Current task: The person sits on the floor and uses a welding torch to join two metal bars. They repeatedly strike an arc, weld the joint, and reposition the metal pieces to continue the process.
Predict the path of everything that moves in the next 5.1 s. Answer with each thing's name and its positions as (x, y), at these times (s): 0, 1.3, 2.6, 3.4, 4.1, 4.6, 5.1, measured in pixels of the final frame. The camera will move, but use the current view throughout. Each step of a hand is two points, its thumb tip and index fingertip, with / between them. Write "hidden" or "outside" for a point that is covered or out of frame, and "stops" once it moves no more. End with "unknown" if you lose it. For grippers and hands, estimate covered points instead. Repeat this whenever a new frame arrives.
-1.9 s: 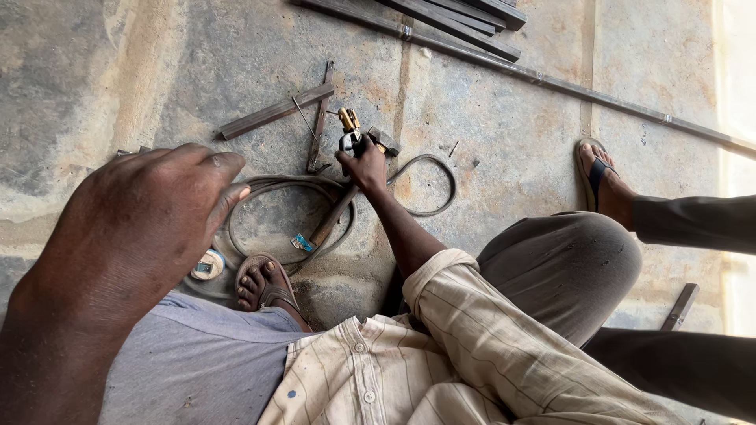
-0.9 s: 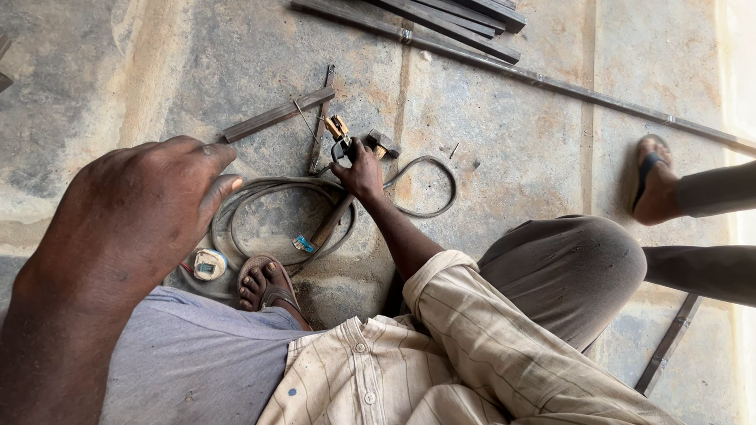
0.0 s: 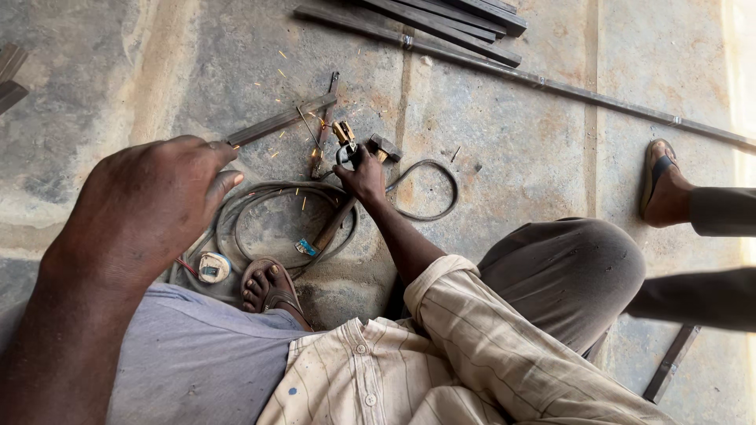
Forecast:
welding electrode holder with brass jaws: (350, 145) (355, 154) (333, 139) stops
thin metal filler rod: (306, 124) (314, 145) stops
left hand: (246, 183)/(229, 161) (322, 168)/(312, 176) (320, 164)/(324, 171) stops
right hand: (338, 166)/(356, 142) (343, 180)/(366, 150) (320, 161)/(345, 135) (321, 162)/(346, 137) (321, 156)/(339, 137) (326, 161)/(349, 139) (323, 161)/(346, 138)

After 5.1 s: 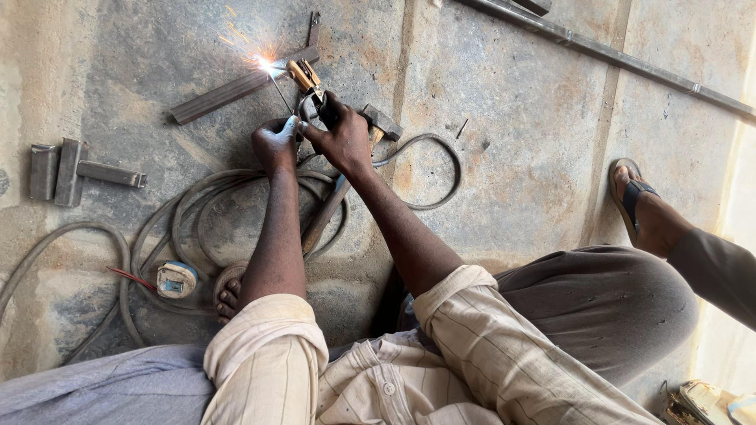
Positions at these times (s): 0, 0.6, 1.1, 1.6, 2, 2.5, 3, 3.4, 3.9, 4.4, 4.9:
welding electrode holder with brass jaws: (315, 94) (318, 92) (316, 94) (317, 91) (326, 84) (325, 92) stops

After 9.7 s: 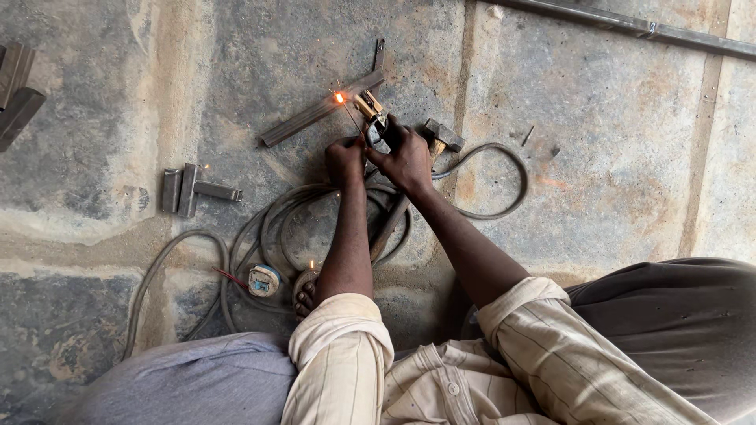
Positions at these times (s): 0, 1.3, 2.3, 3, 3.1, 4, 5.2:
welding electrode holder with brass jaws: (377, 119) (378, 117) (376, 119) (377, 119) (376, 119) (446, 102) (463, 100)
square steel tube workpiece: (323, 109) (323, 109) (323, 109) (323, 109) (323, 109) (323, 109) (357, 102)
thin metal filler rod: (352, 119) (353, 121) (354, 120) hidden hidden (354, 147) (349, 153)
left hand: (361, 137)/(357, 139) (362, 138)/(356, 143) (360, 140)/(362, 144) (363, 130)/(355, 138) (363, 131)/(357, 137) (353, 165)/(343, 165) (312, 138)/(308, 120)
right hand: (366, 148)/(392, 111) (365, 150)/(392, 110) (367, 150)/(392, 114) (369, 148)/(392, 115) (368, 152)/(393, 113) (424, 123)/(450, 105) (446, 120)/(466, 108)

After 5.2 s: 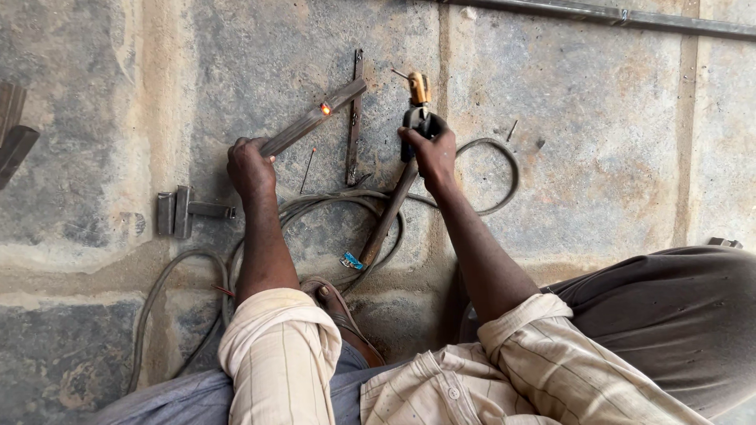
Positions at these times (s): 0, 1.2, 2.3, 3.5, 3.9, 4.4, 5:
welding electrode holder with brass jaws: (421, 109) (370, 124) (370, 133) stops
square steel tube workpiece: (311, 119) (319, 119) (324, 114) stops
right hand: (403, 131)/(426, 116) (369, 154)/(378, 116) (356, 163)/(376, 132) stops

